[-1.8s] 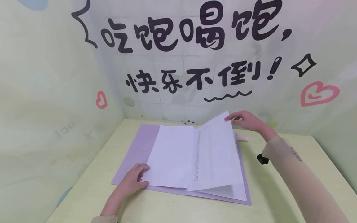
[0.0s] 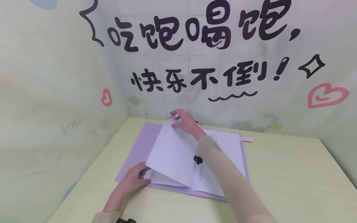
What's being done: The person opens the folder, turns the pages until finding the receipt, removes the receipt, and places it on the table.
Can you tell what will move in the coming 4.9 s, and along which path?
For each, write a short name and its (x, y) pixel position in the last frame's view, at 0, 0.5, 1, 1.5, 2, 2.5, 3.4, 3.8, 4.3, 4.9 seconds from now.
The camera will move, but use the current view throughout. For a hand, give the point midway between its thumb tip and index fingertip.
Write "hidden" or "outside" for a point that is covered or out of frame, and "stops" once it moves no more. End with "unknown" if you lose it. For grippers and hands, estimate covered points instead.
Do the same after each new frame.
right hand: (166, 119) (163, 129) (163, 135) (161, 138) (162, 141) (162, 142) (162, 142) (162, 142) (163, 141) (190, 126)

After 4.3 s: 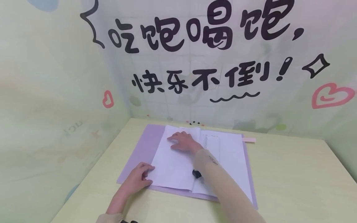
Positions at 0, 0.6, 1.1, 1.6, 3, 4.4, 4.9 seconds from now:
white printed page: (226, 162) (226, 162) (226, 162) (226, 162) (226, 162) (224, 168) (225, 169)
right hand: (165, 143) (191, 127) (222, 129) (233, 136) (235, 142) (235, 138) (235, 138)

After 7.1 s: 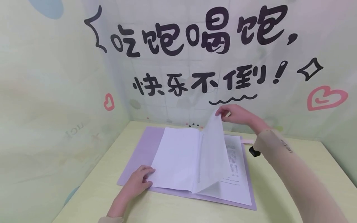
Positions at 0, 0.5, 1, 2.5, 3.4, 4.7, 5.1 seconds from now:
white printed page: (212, 155) (198, 154) (185, 155) (173, 159) (174, 160) stops
right hand: (214, 117) (192, 114) (174, 117) (163, 138) (163, 143) (164, 146) (164, 146)

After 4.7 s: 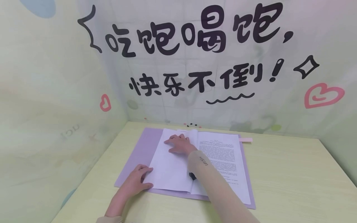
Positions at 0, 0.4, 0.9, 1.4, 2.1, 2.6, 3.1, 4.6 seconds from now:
right hand: (162, 146) (162, 146) (169, 141) (193, 130) (224, 133) (230, 138) (232, 142) (230, 144)

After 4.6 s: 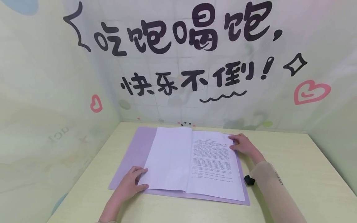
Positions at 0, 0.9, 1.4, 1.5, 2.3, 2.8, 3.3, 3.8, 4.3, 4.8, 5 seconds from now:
white page with dense text: (214, 164) (214, 164) (215, 161) (215, 161) (211, 156) (204, 154) (196, 153) (183, 154) (170, 155) (167, 157) (167, 158)
right hand: (224, 141) (225, 139) (226, 135) (225, 134) (216, 120) (207, 113) (195, 112) (177, 112) (163, 120) (159, 129) (158, 132)

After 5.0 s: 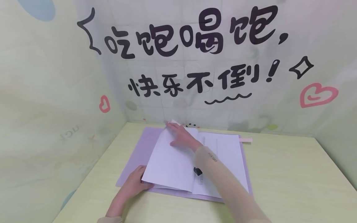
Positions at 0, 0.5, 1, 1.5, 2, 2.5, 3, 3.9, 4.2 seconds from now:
right hand: (163, 133) (164, 137) (163, 139) (162, 145) (163, 147) (162, 148) (163, 148) (163, 148) (167, 145)

